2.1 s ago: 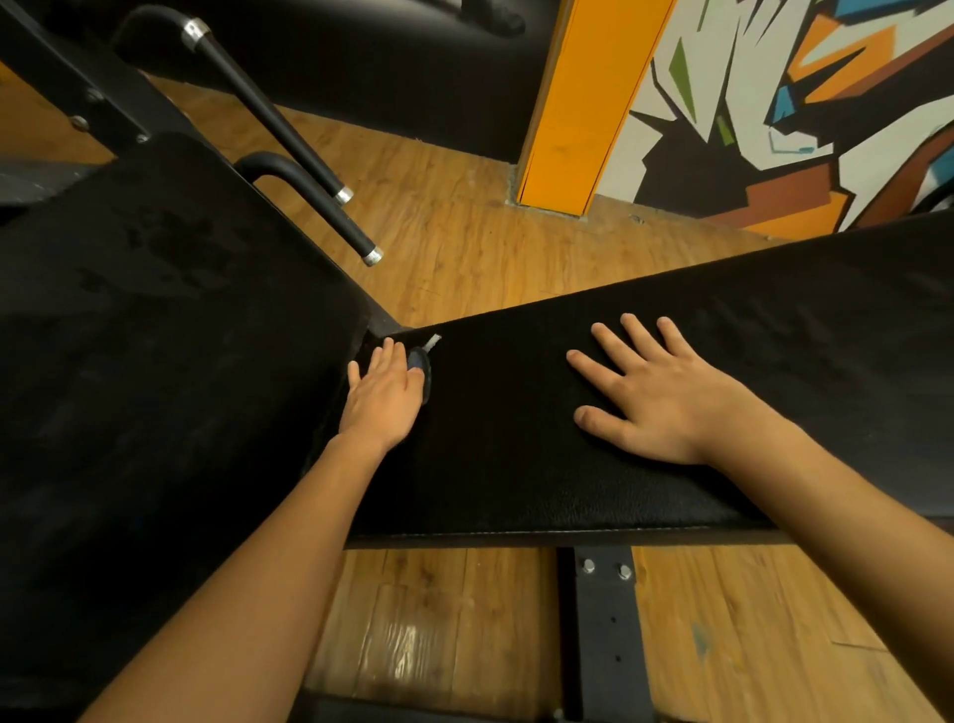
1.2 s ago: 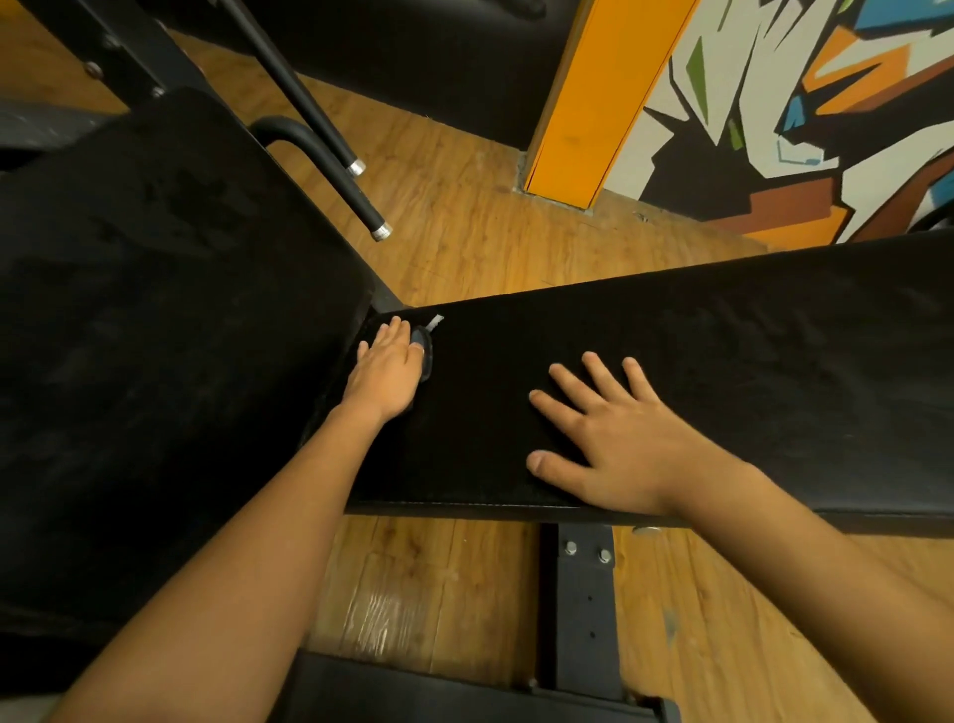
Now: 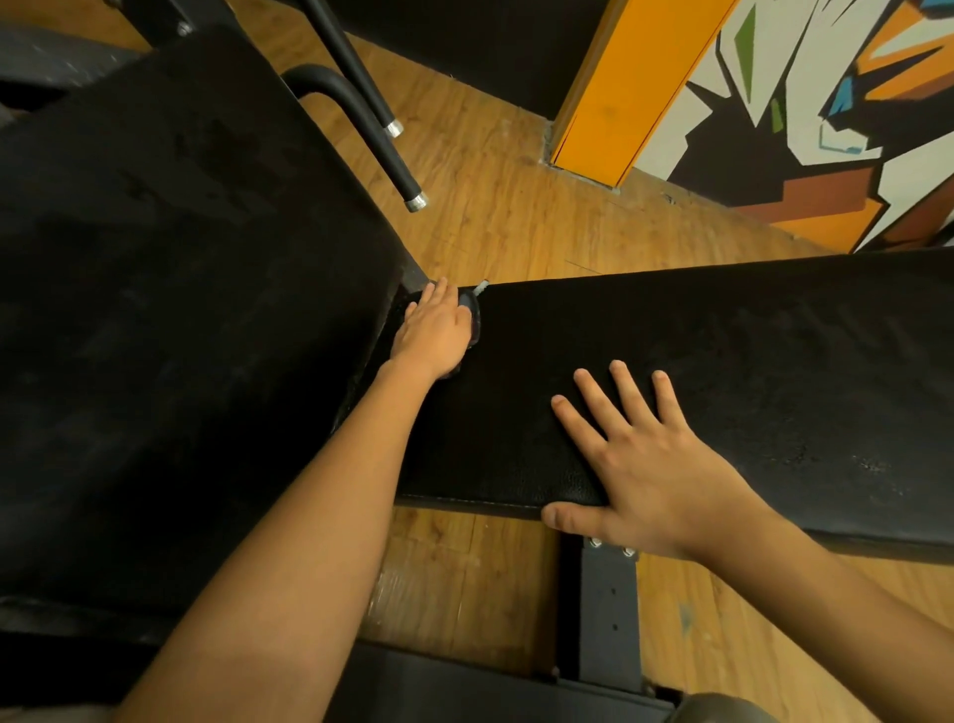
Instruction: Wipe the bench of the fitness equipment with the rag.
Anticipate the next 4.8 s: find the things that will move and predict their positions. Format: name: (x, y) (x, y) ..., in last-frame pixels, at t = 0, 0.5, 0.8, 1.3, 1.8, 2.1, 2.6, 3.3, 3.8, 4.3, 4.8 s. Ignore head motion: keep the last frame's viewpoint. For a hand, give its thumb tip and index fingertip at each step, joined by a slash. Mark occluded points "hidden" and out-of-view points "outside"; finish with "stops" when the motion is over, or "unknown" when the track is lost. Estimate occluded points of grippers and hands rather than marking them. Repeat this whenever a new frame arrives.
dark grey and green rag: (465, 321) (452, 381) (435, 436) (449, 352) (450, 325) (445, 316) (438, 313) (427, 363) (412, 397) (410, 398) (413, 433)
left hand: (457, 305)/(448, 280) (451, 379)/(438, 341) (440, 434)/(421, 381) (439, 335)/(437, 300) (449, 321)/(436, 290) (441, 299)/(432, 272) (433, 295)/(427, 270) (428, 361)/(414, 326) (414, 389)/(404, 352) (413, 400)/(397, 362) (413, 423)/(405, 392)
right hand: (542, 506)/(558, 392) (542, 507)/(556, 391) (542, 507)/(556, 391) (542, 501)/(572, 422) (539, 495)/(569, 415) (539, 495)/(566, 409) (540, 500)/(564, 407) (538, 504)/(549, 396) stops

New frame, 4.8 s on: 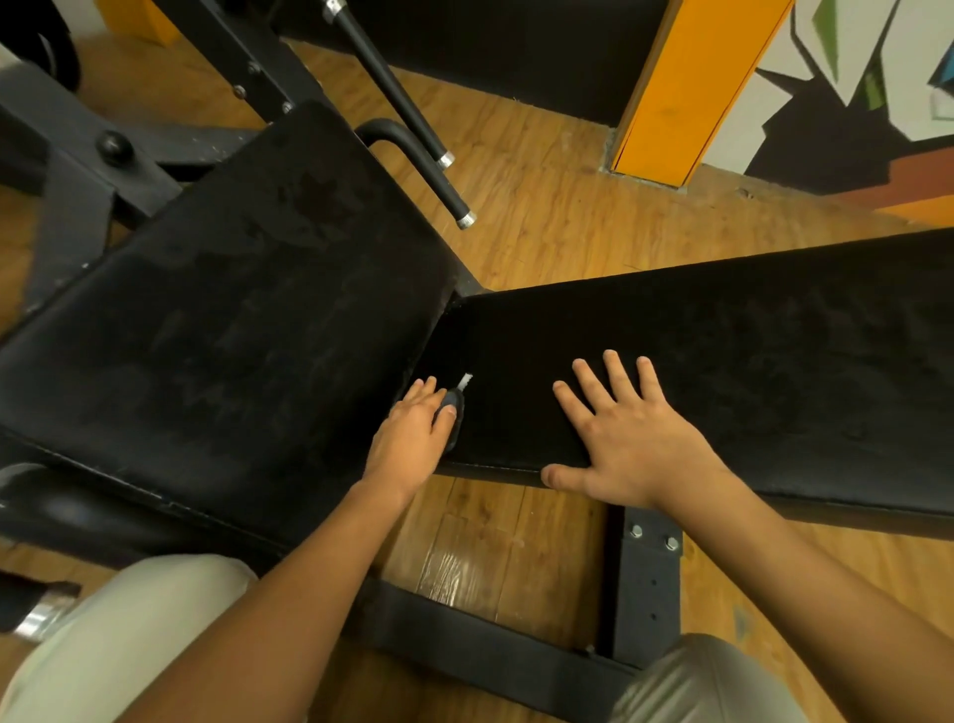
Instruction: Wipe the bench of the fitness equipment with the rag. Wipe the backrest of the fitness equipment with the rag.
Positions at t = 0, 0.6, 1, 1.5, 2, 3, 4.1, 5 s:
dark grey and green rag: (449, 411) (509, 350) outside hidden hidden hidden hidden outside
left hand: (447, 402)/(444, 378) (494, 344)/(492, 305) outside unknown
right hand: (539, 466)/(556, 374) (563, 409)/(569, 366) (915, 77)/(890, 35) unknown

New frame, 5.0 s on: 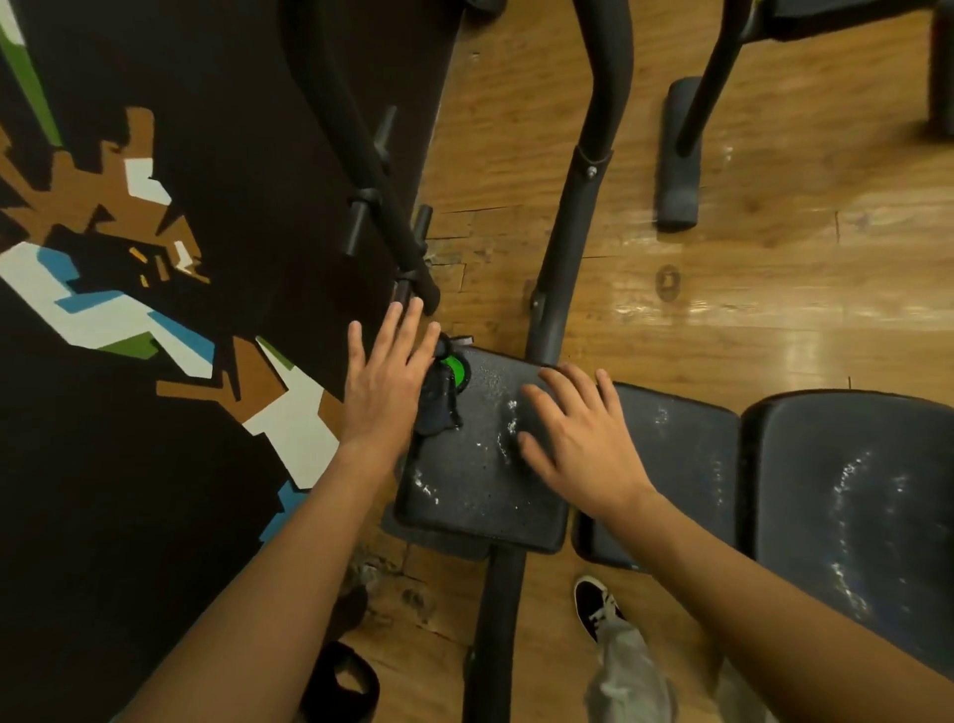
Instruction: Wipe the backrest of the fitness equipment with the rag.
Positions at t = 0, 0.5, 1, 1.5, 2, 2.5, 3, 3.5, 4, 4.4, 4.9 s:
dark grey and green rag: (438, 388) (449, 391) (459, 378) (459, 369) (451, 382) (443, 402) (437, 427) (427, 475) (453, 403) (458, 400) (462, 399)
left hand: (404, 376)/(426, 319) (451, 367)/(452, 353) (460, 382)/(454, 341) (454, 355)/(452, 312) (444, 365)/(444, 325) (435, 383)/(430, 341) (429, 406)/(420, 363) (417, 464)/(405, 418) (449, 356)/(440, 316) (453, 369)/(449, 324) (459, 369)/(454, 322)
right hand: (524, 432)/(533, 389) (497, 425)/(517, 387) stops

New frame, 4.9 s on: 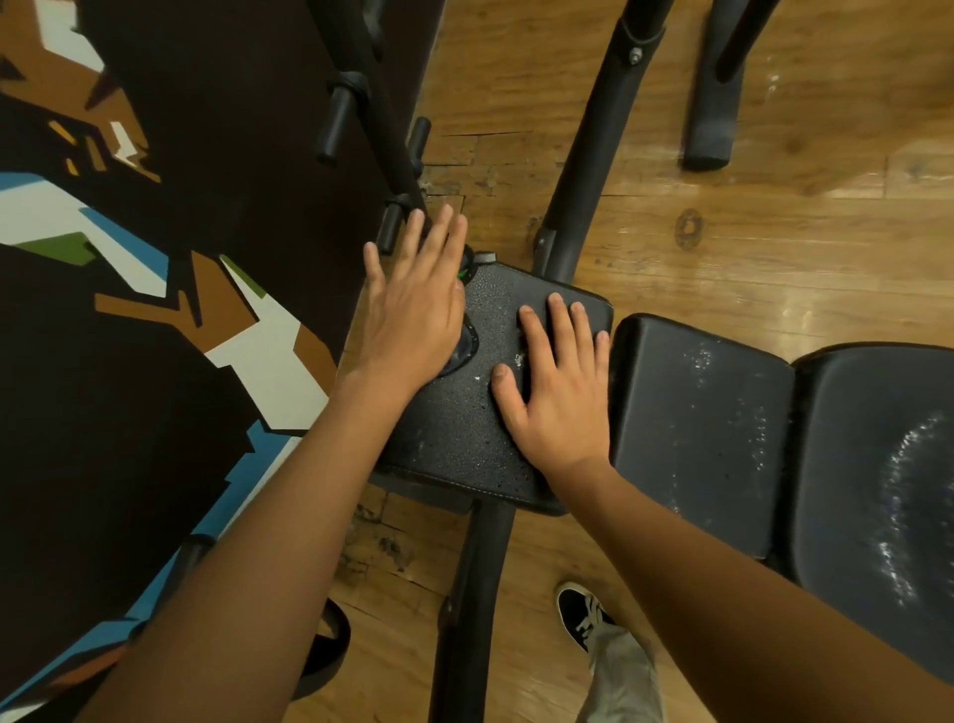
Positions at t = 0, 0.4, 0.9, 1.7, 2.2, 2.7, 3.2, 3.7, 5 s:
dark grey and green rag: (459, 321) (464, 314) (449, 351) (438, 418) (447, 391) (465, 349) (476, 328) (458, 307) (444, 366)
left hand: (457, 280)/(454, 216) (461, 268)/(463, 203) (451, 295)/(451, 235) (428, 392)/(429, 330) (446, 337)/(445, 276) (465, 287)/(462, 228) (474, 297)/(479, 235) (477, 268)/(481, 196) (466, 312)/(453, 224)
right hand: (503, 362)/(532, 307) (504, 362)/(532, 307) (503, 361)/(532, 307) (505, 361)/(532, 308) (525, 365)/(546, 313) (618, 401)/(656, 349) stops

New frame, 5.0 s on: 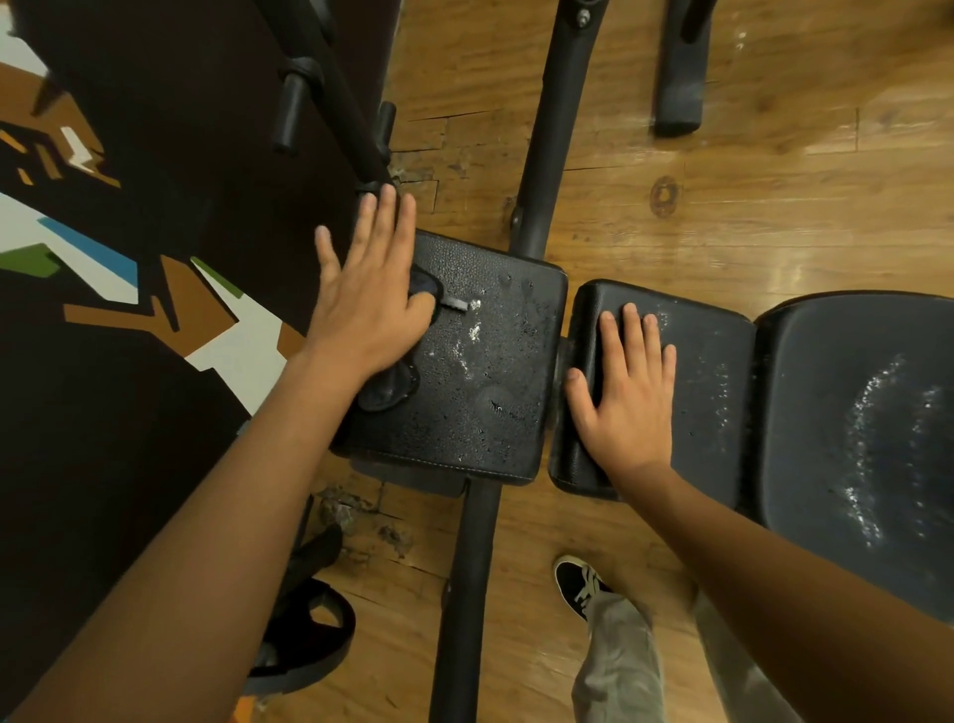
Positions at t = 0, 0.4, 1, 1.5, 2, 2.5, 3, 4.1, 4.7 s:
dark grey and green rag: (400, 346) (407, 270) (433, 261) (408, 353) (416, 362) (398, 363) (428, 331) (447, 276) (444, 278)
left hand: (417, 290)/(394, 201) (426, 270)/(381, 222) (431, 248)/(408, 196) (400, 360)/(385, 292) (415, 377)/(392, 311) (416, 369)/(334, 329) (432, 323)/(381, 273) (453, 241)/(409, 180) (444, 242)/(419, 176)

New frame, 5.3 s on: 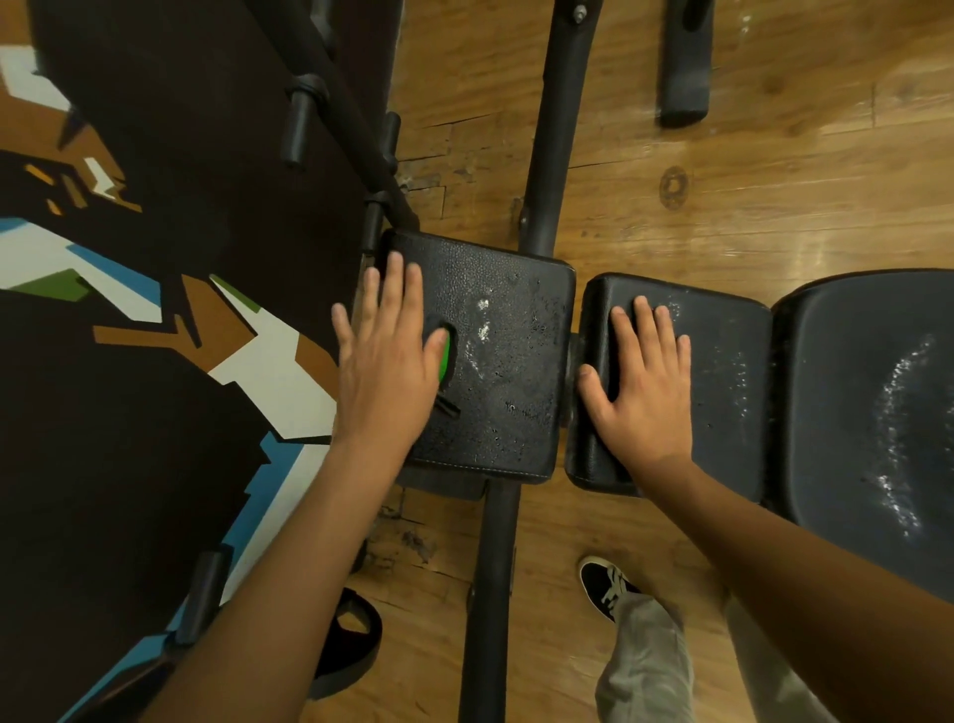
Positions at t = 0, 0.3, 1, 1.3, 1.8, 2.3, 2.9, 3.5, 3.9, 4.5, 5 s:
dark grey and green rag: (441, 358) (449, 315) (439, 384) (429, 423) (461, 283) (460, 294) (462, 336) (465, 365) (472, 313) (458, 414) (484, 259)
left hand: (438, 318)/(407, 255) (444, 281)/(418, 223) (436, 349)/(412, 291) (424, 396)/(407, 341) (455, 256)/(439, 204) (461, 261)/(444, 197) (459, 302)/(445, 245) (461, 328)/(447, 272) (468, 284)/(454, 231) (453, 386)/(440, 330) (481, 219)/(468, 167)

